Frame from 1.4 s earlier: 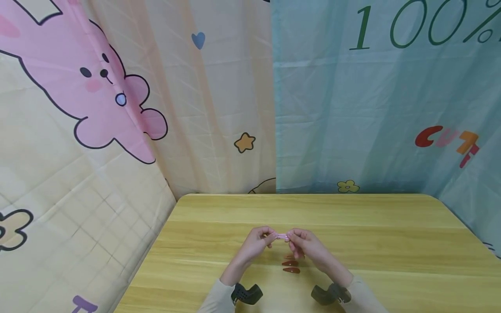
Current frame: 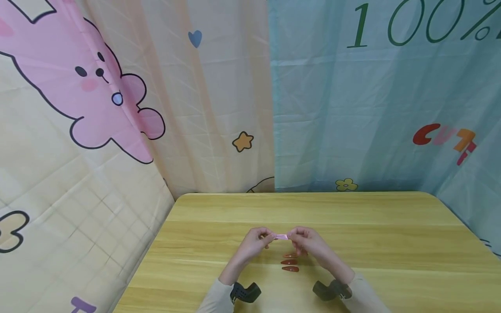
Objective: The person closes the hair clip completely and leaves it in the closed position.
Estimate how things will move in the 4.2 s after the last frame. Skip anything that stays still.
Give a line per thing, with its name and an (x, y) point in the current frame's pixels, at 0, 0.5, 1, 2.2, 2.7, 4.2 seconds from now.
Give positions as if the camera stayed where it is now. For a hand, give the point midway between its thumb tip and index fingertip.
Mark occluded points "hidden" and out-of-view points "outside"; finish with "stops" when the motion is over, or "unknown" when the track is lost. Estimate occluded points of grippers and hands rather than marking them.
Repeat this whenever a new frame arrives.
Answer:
pink hair clip: (280, 237) (280, 242) (283, 248) (288, 255) stops
left hand: (274, 239) (267, 234) (263, 233) (260, 232) (257, 235) (257, 243)
right hand: (287, 240) (287, 245) (289, 252) (293, 256) (294, 254) (293, 243)

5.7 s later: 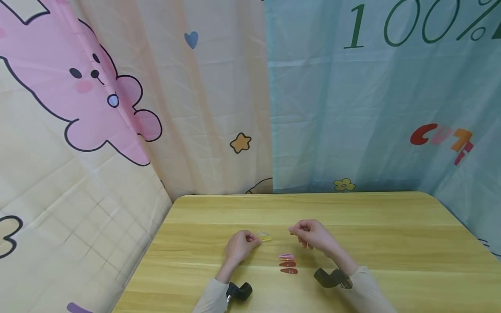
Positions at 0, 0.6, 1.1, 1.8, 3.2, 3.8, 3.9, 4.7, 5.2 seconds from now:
yellow hair clip: (265, 239) (272, 222) (280, 219) (282, 222) (280, 226) stops
left hand: (257, 243) (264, 228) (270, 226) (273, 227) stops
right hand: (290, 234) (289, 230) (287, 223) (286, 226) stops

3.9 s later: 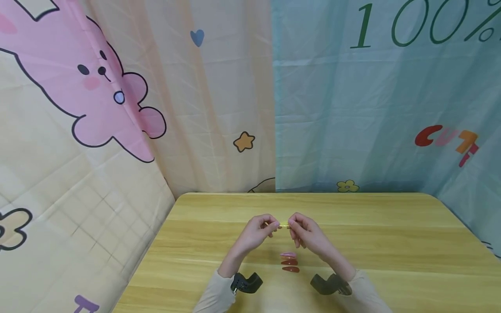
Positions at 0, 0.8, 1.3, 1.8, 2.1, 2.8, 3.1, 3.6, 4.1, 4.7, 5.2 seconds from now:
yellow hair clip: (283, 225) (283, 225) (284, 226) (283, 226) (284, 226) (284, 224) (284, 224) (282, 229) (285, 236) (287, 244) (288, 245)
left hand: (278, 227) (277, 227) (277, 227) (277, 227) (277, 227) (277, 228) (276, 228) (276, 232) (269, 233) (263, 231) (260, 232)
right hand: (287, 227) (287, 227) (288, 227) (288, 228) (288, 228) (289, 229) (288, 229) (287, 232) (290, 238) (291, 245) (293, 246)

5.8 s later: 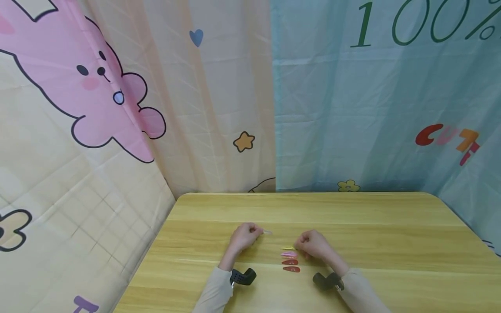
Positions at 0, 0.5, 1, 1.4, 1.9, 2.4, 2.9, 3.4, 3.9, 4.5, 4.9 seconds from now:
white hair clip: (267, 232) (267, 232) (267, 232) (267, 232) (266, 233) (269, 229) (280, 225) (284, 228) stops
left hand: (260, 234) (258, 231) (259, 232) (260, 235) (260, 236) (262, 233) (272, 230) (277, 233) stops
right hand: (296, 249) (295, 248) (295, 246) (295, 245) (293, 244) (295, 242) (288, 236) stops

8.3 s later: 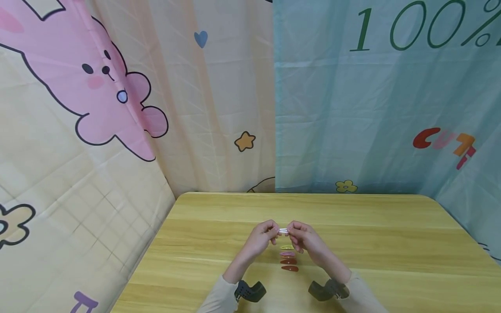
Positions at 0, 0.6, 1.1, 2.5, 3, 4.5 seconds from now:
left hand: (277, 232) (277, 232) (278, 232) (273, 236) (264, 238) unknown

